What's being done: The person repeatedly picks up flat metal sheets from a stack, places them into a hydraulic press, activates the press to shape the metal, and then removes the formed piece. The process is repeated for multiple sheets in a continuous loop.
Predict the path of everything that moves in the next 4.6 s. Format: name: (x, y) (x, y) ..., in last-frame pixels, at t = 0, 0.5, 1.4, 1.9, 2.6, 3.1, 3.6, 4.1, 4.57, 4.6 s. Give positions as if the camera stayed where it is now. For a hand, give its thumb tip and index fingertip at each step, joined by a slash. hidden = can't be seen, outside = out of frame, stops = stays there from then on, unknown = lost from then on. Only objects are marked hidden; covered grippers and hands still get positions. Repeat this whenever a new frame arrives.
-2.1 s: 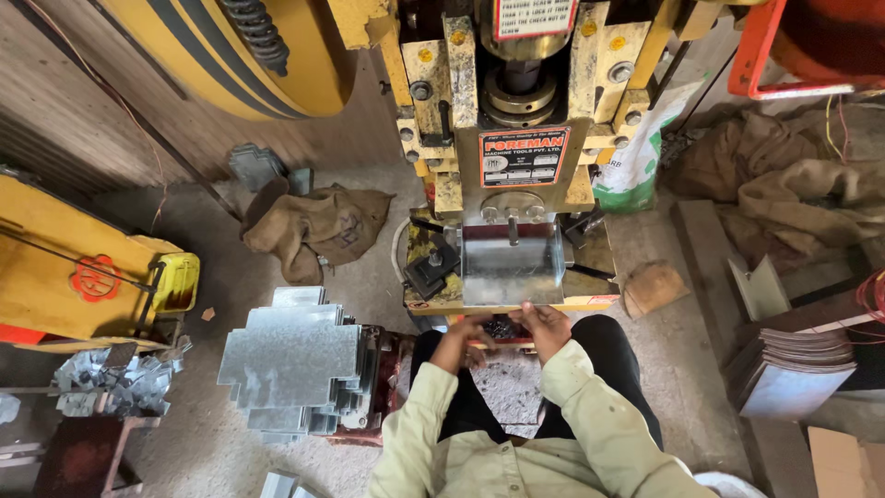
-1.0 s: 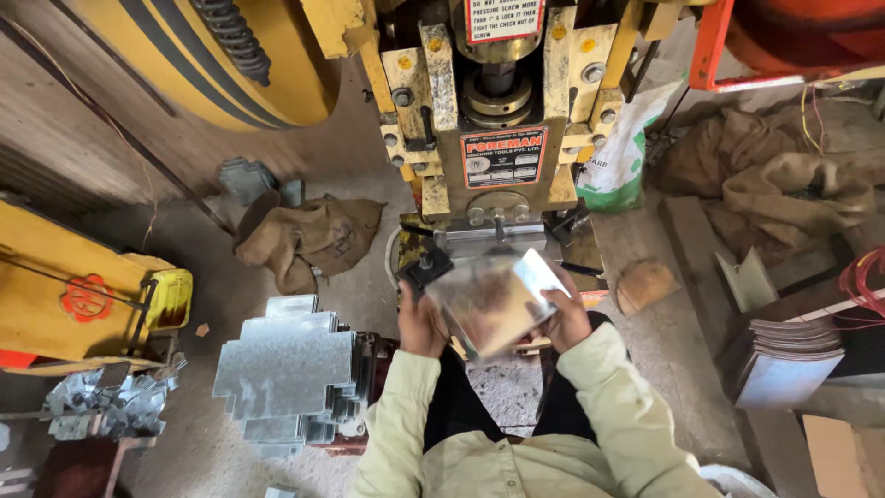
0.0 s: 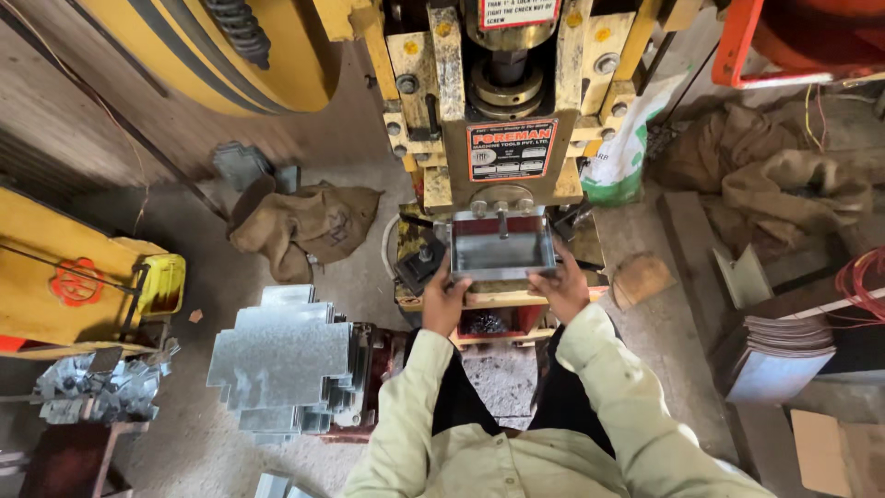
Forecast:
galvanized metal sheet: (503, 250) (505, 241) (516, 290) outside hidden hidden hidden hidden hidden hidden
galvanized metal sheet: (279, 356) (279, 356) (279, 356) (279, 356) (279, 356) (272, 367) (298, 388) (373, 352) (520, 297) (518, 298)
left hand: (467, 282)/(451, 251) (469, 273)/(445, 244) (484, 357)/(475, 335) (473, 343)/(473, 331) (233, 415)/(199, 419) (330, 303)/(292, 286) (268, 451)/(244, 469) (341, 383)/(325, 374) (479, 329)/(474, 314) (480, 333)/(474, 316)
right hand: (534, 279)/(554, 243) (537, 270)/(557, 239) (565, 286)/(563, 269) outside (572, 351)/(560, 350) (492, 370)/(484, 368) (518, 378)/(509, 382) (513, 377)/(494, 376) (571, 325)/(565, 309) (570, 323)/(565, 307)

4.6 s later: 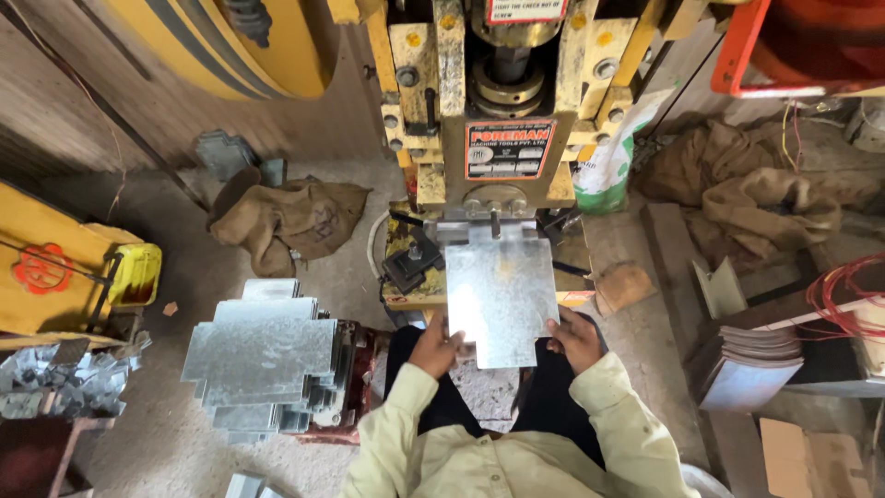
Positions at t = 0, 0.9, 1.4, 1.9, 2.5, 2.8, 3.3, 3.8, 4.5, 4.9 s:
galvanized metal sheet: (501, 297) (487, 275) (482, 262) (484, 274) (489, 269) (491, 261) (486, 252) (486, 258) (491, 237) (486, 246)
left hand: (461, 331)/(456, 314) (422, 288)/(448, 295) (412, 277)/(447, 279) (460, 311)/(450, 276) (437, 300)/(444, 298) (435, 288)/(446, 285) (426, 276)/(467, 293) (447, 291)/(442, 274) (470, 294)/(476, 300) (488, 270)/(481, 291)
right hand: (549, 324)/(544, 308) (559, 279)/(540, 271) (542, 252)/(533, 251) (524, 334)/(514, 326) (541, 307)/(546, 282) (558, 274)/(535, 280) (545, 249)/(536, 243) (505, 297)/(496, 301) (516, 297)/(505, 296) (553, 295)/(519, 301)

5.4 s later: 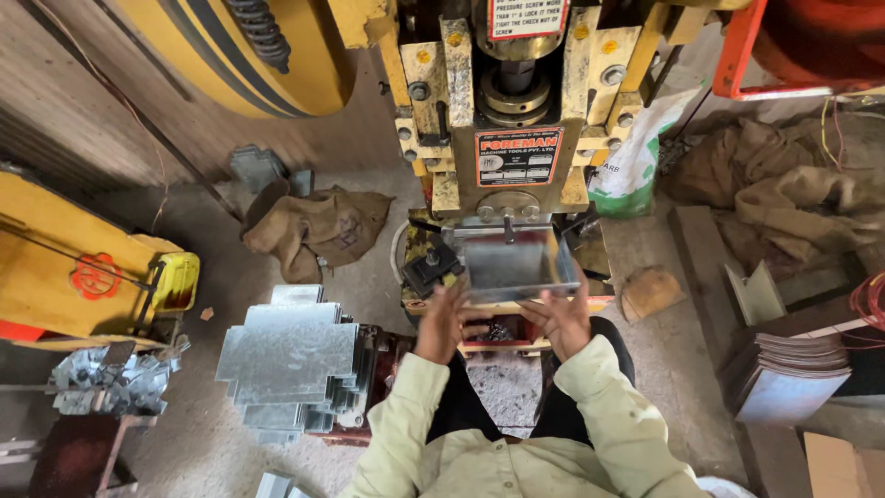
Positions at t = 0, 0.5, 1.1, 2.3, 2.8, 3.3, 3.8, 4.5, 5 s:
galvanized metal sheet: (514, 266) (505, 255) (505, 251) (371, 403) hidden hidden hidden hidden hidden
galvanized metal sheet: (288, 354) (288, 354) (288, 354) (288, 354) (288, 354) (285, 365) (290, 327) (513, 297) (501, 288)
left hand: (439, 290)/(460, 280) (462, 282)/(453, 263) (462, 283)/(452, 264) (486, 362)/(492, 357) (321, 340)/(280, 327) (244, 395)/(238, 415) (295, 341)/(265, 335) (470, 335)/(471, 328) (456, 322)/(458, 329)
right hand: (545, 296)/(570, 261) (538, 286)/(552, 250) (542, 283)/(557, 256) (413, 395)/(416, 357) (436, 386)/(423, 386) (527, 383)/(517, 383) (507, 373)/(497, 372) (563, 327)/(551, 320) (555, 311)/(562, 283)

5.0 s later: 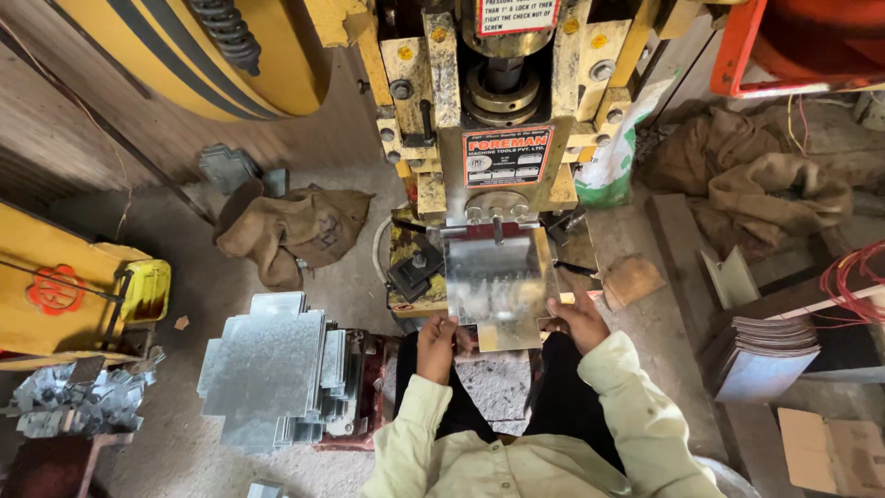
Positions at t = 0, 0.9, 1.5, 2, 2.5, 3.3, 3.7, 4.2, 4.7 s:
galvanized metal sheet: (501, 284) (497, 267) (503, 283) (500, 269) (504, 267) (489, 265) (494, 259) (502, 250) (508, 312)
left hand: (453, 318)/(456, 325) (435, 287)/(472, 307) (472, 308)/(466, 293) (451, 307)/(460, 301) (429, 294)/(462, 294) (453, 294)/(450, 278) (460, 305)/(462, 298) (500, 262)/(511, 283) (436, 287)/(462, 291)
right hand: (553, 303)/(558, 275) (548, 254)/(539, 255) (551, 335)/(544, 320) (558, 290)/(556, 285) (583, 267)/(559, 271) (509, 303)/(498, 304) (512, 295)/(504, 303) (541, 304)/(529, 303) (568, 279)/(551, 255)

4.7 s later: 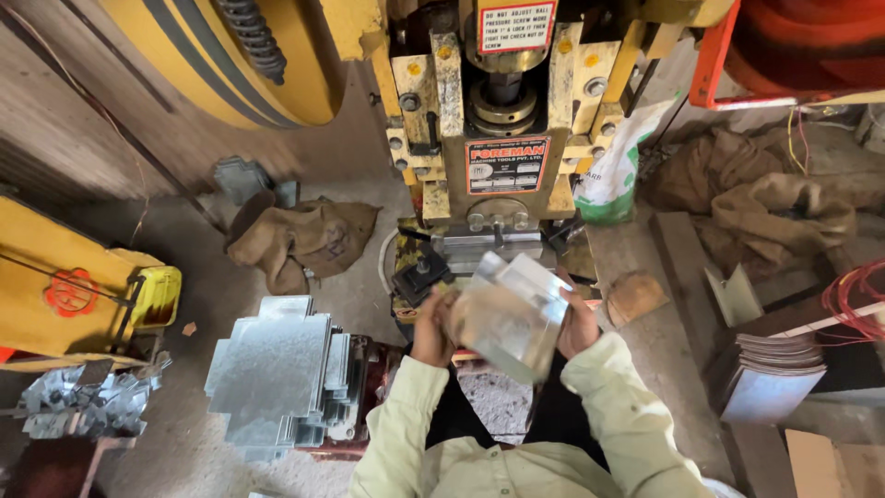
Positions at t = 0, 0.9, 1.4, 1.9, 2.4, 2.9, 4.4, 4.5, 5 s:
galvanized metal sheet: (506, 317) (498, 250) (494, 255) (472, 326) outside hidden hidden hidden hidden
galvanized metal sheet: (272, 369) (272, 369) (272, 369) (272, 369) (272, 369) (263, 386) (498, 295) (494, 293) (496, 264)
left hand: (436, 294)/(462, 298) (460, 282)/(438, 266) (469, 282)/(444, 254) (471, 371)/(475, 367) (393, 347)/(390, 342) (248, 373)/(189, 382) (453, 320)/(458, 315) (446, 316)/(453, 313) (422, 279)/(445, 283)
right hand: (565, 287)/(549, 264) (532, 278)/(557, 253) (527, 271)/(531, 254) (533, 316)/(540, 297) (402, 451)/(387, 462) (493, 411)/(482, 411) (547, 323)/(550, 290) (553, 313)/(548, 291) (584, 270)/(564, 258)

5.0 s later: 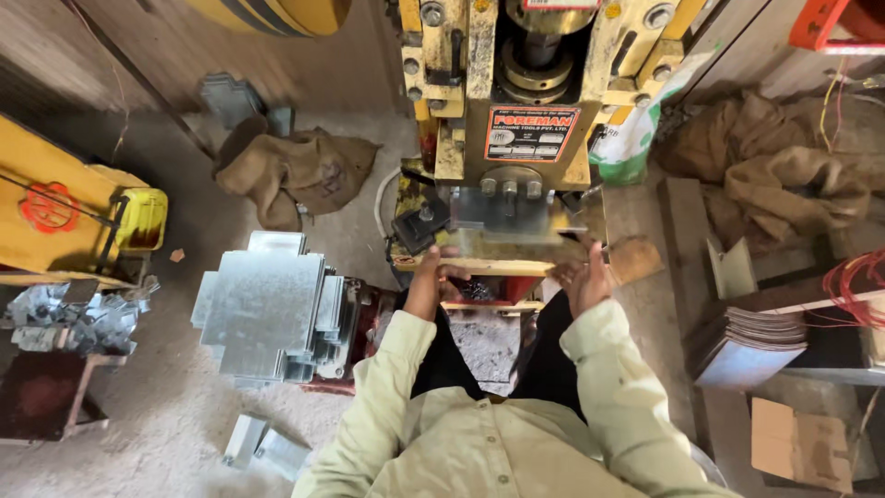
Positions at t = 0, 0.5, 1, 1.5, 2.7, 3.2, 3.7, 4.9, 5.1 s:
galvanized metal sheet: (512, 235) (534, 265) (519, 287) (513, 260) (521, 248) (512, 245) (509, 242) (526, 246) (514, 239)
left hand: (433, 245)/(455, 250) (484, 307)/(515, 298) (486, 328)/(476, 291) (465, 296)/(471, 291) (456, 278)/(483, 270) (472, 277)/(466, 255) (484, 306)/(496, 305) (437, 264)/(470, 256) (475, 266)/(472, 256)
right hand: (600, 248)/(579, 235) (560, 325)/(541, 317) (599, 327)/(606, 308) (571, 308)/(573, 287) (571, 252)/(566, 248) (533, 281)/(520, 287) (527, 283)/(521, 289) (557, 264)/(573, 242) (533, 270)/(562, 226)

